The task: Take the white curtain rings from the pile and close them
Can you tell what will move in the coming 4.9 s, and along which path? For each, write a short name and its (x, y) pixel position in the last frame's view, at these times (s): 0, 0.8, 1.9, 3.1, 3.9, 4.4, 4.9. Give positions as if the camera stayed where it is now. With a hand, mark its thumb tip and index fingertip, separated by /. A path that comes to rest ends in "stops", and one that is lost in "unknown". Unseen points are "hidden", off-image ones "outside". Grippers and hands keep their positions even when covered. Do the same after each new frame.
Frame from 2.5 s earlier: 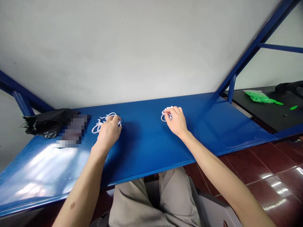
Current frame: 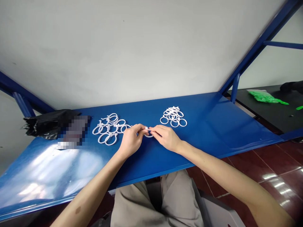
white curtain ring: (149, 132) (166, 116) hidden hidden hidden hidden hidden
white curtain ring: (126, 129) (128, 130) (149, 128) (169, 115) hidden hidden hidden
white curtain ring: (121, 123) (121, 123) (121, 123) (123, 123) (151, 127) (150, 132) (174, 113)
left hand: (146, 129)/(147, 133) (127, 126)/(129, 126) (147, 126)/(148, 125) (124, 124)/(125, 122) (147, 126)/(144, 124) (147, 129)/(148, 131) (119, 127)/(122, 123)
right hand: (152, 132)/(148, 133) (168, 115)/(164, 113) (153, 128)/(150, 127) (170, 113)/(168, 113) (154, 124)/(153, 121) (151, 131)/(148, 132) (175, 110)/(173, 108)

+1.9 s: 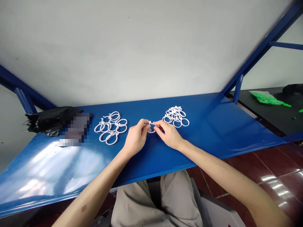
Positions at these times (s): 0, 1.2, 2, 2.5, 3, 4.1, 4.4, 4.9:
white curtain ring: (151, 127) (171, 114) hidden hidden hidden hidden hidden hidden
white curtain ring: (123, 122) (125, 122) (154, 126) (153, 131) (177, 113) hidden hidden hidden
white curtain ring: (122, 129) (122, 129) (122, 129) (122, 129) hidden (152, 133) (154, 126) (153, 131)
left hand: (149, 125)/(150, 124) (126, 122)/(127, 121) (150, 125)/(146, 122) (149, 128)/(150, 130) (121, 125)/(124, 121) (154, 129)/(151, 128) (151, 126)/(150, 125) (149, 128)/(149, 131)
right hand: (155, 127)/(152, 126) (172, 113)/(170, 112) (156, 124)/(155, 120) (153, 130)/(150, 130) (177, 109)/(175, 108) (153, 134)/(152, 128) (156, 126)/(153, 121) (153, 131)/(148, 129)

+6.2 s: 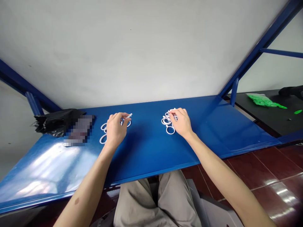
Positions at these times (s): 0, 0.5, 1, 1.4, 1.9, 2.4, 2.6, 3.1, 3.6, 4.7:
white curtain ring: (126, 117) (154, 126) (153, 127) (153, 131) (171, 116) hidden hidden hidden hidden hidden
white curtain ring: (126, 123) (126, 123) (126, 123) (126, 123) (132, 122) (137, 122) (139, 121) (153, 125) (152, 130) (153, 131)
left hand: (129, 118)/(129, 117) (155, 135)/(155, 134) (150, 127)/(150, 124) (150, 130)/(151, 132) (143, 123)/(141, 118) (131, 125)/(132, 125) (141, 124)/(140, 126) (153, 130)/(152, 130) (148, 128)/(150, 128) (150, 130)/(151, 133)
right hand: (171, 114)/(169, 114) (155, 127)/(154, 126) (154, 127)/(155, 125) (155, 131)/(154, 134) (169, 114)/(167, 115) (174, 113)/(172, 112) (169, 115)/(167, 115) (157, 126)/(156, 122) (155, 130)/(152, 130) (156, 129)/(151, 130)

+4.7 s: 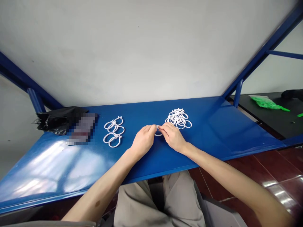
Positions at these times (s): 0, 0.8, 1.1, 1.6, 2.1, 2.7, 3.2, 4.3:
white curtain ring: (159, 131) (180, 115) hidden hidden hidden hidden hidden hidden
white curtain ring: (108, 125) (124, 118) (129, 115) (156, 127) (158, 131) (160, 128) (189, 116) (190, 118)
white curtain ring: hidden hidden hidden (124, 121) (124, 121) (124, 121) (125, 120) (160, 128)
left hand: (154, 130)/(155, 133) (125, 121)/(125, 122) (129, 119)/(132, 114) (154, 123)/(154, 123) (156, 130)/(156, 131) (157, 129)/(156, 123) (126, 121)/(126, 119) (157, 126)/(156, 123)
right hand: (160, 129)/(156, 130) (178, 112)/(177, 113) (179, 112)/(177, 112) (156, 132)/(156, 130) (160, 131)/(155, 127) (161, 126)/(156, 123) (187, 112)/(185, 113) (161, 126)/(155, 123)

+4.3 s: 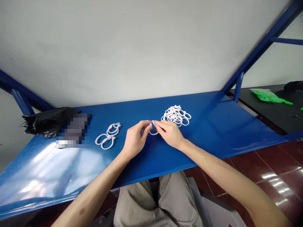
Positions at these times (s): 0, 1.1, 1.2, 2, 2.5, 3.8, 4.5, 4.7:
white curtain ring: (113, 128) hidden hidden (116, 119) (133, 123) (145, 121) (146, 127) (145, 130)
white curtain ring: (112, 132) hidden hidden (118, 125) (134, 126) (133, 127) (118, 127) (118, 127)
left hand: (151, 126)/(151, 122) (119, 123)/(121, 118) (117, 123)/(120, 121) (114, 115)/(113, 115) (132, 118)/(129, 120) (131, 122)/(132, 123) (143, 124)/(145, 123) (144, 123)/(144, 117)

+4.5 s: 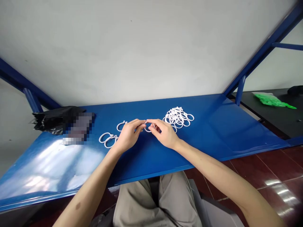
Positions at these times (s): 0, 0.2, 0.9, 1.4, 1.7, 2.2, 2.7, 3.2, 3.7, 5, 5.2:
white curtain ring: (149, 127) (147, 129) (149, 131) (179, 111) hidden hidden hidden hidden hidden hidden hidden
white curtain ring: (122, 127) (122, 127) (122, 127) (124, 124) (129, 126) (148, 127) (150, 128) (162, 116) hidden (161, 113) (161, 113)
white curtain ring: (105, 137) (105, 137) (105, 137) (105, 137) (105, 137) (105, 137) (105, 137) (105, 137) (117, 133) (151, 123) (150, 126)
white curtain ring: (110, 143) (110, 143) (110, 143) (110, 143) (110, 143) (110, 143) (110, 143) (116, 139) (121, 135) stops
left hand: (145, 124)/(148, 123) (146, 123)/(146, 118) (146, 127)/(148, 129) (125, 123)/(125, 120) (128, 123)/(128, 123) (145, 124)/(144, 123) (147, 127)/(149, 129) (129, 123)/(133, 117) (116, 129)/(115, 130) (148, 123)/(150, 120) (146, 126)/(150, 121)
right hand: (150, 128)/(147, 122) (150, 128)/(149, 125) (151, 129)/(148, 130) (178, 109)/(176, 107) (177, 108)/(176, 107) (150, 130)/(149, 126) (155, 129)/(148, 124) (165, 114)/(161, 109) (170, 108)/(169, 107) (154, 124)/(149, 120) (154, 127)/(148, 124)

